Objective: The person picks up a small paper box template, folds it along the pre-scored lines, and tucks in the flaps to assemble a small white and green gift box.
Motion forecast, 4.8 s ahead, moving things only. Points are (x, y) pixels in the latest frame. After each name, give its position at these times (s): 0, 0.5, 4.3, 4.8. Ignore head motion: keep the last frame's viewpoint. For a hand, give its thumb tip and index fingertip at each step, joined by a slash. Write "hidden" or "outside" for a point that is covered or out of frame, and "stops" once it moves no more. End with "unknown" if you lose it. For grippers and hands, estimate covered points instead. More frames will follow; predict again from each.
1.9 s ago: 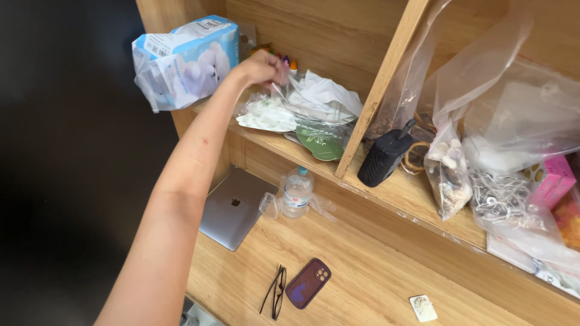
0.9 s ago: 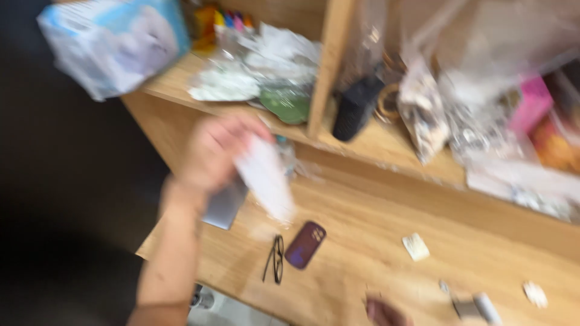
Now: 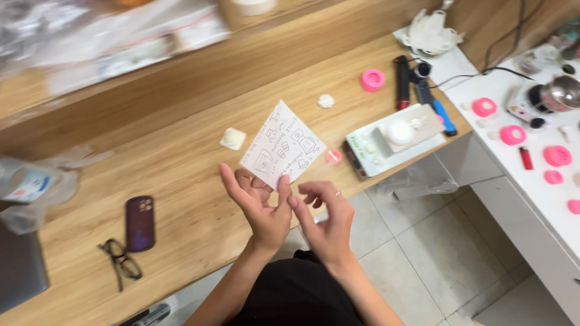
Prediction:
small printed plastic bag: (283, 147) (401, 155) hidden hidden
left hand: (286, 182)/(222, 166) (414, 167)/(420, 149) unknown
right hand: (294, 198)/(302, 192) (446, 162)/(440, 159) (372, 203)/(373, 202) (385, 192)/(381, 187)

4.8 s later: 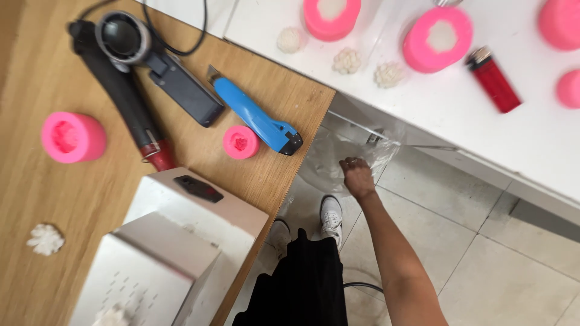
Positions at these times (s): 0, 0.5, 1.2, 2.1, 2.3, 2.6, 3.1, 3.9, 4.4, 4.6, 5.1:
small white wax flower: (112, 317) (112, 317) outside hidden hidden hidden outside outside outside outside outside
right hand: (350, 170)/(343, 163) (364, 215)/(367, 195) outside unknown

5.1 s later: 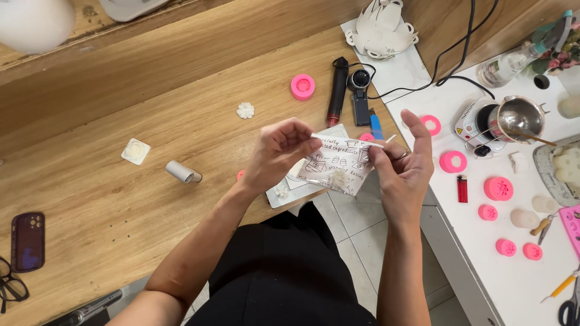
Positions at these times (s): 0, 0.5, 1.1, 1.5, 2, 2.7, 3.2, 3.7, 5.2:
small printed plastic bag: (337, 164) (339, 147) (337, 146) (334, 149) (331, 163) (304, 132) (328, 144) (332, 139) (329, 147)
small white wax flower: (340, 178) (335, 158) (329, 151) (332, 157) (327, 177) (306, 147) (331, 163) (333, 159) (324, 159)
left hand: (316, 143)/(316, 139) (313, 135)/(312, 131) (318, 138)/(309, 138) (312, 128)/(305, 131) (323, 135)/(316, 115) (274, 105)/(270, 86) (310, 138)/(316, 115) (312, 144)/(322, 110) (324, 145)/(331, 142)
right hand: (373, 149)/(401, 114) (374, 146)/(375, 132) (365, 147)/(373, 140) (369, 148)/(378, 147) (347, 156)/(354, 119) (371, 136)/(367, 133) (354, 134)/(364, 107) (350, 151)/(357, 118) (343, 146)/(342, 143)

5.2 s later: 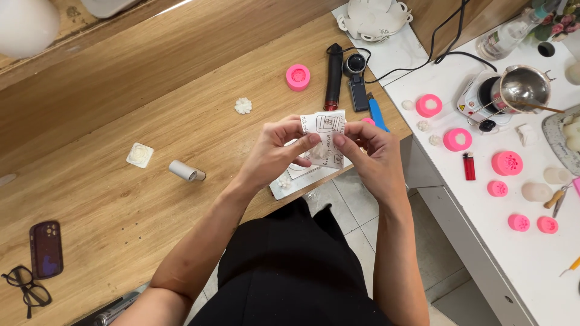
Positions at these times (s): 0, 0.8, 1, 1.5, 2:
small printed plastic bag: (324, 139) (329, 133) (332, 137) (319, 138) (314, 168)
left hand: (318, 138)/(325, 133) (323, 141)/(321, 129) (327, 154)/(335, 127) (316, 148)/(316, 136) (303, 165)/(312, 154)
right hand: (337, 136)/(336, 134) (348, 133)/(336, 131) (352, 136)/(345, 143) (351, 136)/(349, 121) (330, 166)/(324, 159)

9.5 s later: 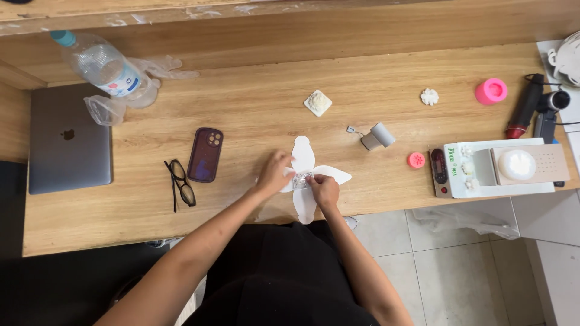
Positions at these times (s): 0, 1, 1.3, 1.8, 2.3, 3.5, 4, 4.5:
white and green paper box template: (304, 180) (299, 178) (297, 179) (286, 183) (283, 177) (297, 187) (301, 185) (296, 182)
left hand: (293, 172)/(289, 157) (297, 188)/(304, 180) (281, 174)/(281, 161) (265, 187)/(251, 170) (268, 171)/(268, 164) (298, 172)/(295, 171) (306, 170)/(302, 169) (300, 164)/(296, 164)
right hand: (307, 178)/(311, 181) (307, 183)/(305, 175) (299, 196)/(297, 178) (293, 195)/(293, 177) (285, 189)/(295, 163) (294, 180)/(296, 175) (298, 181)/(299, 171) (299, 173)/(308, 166)

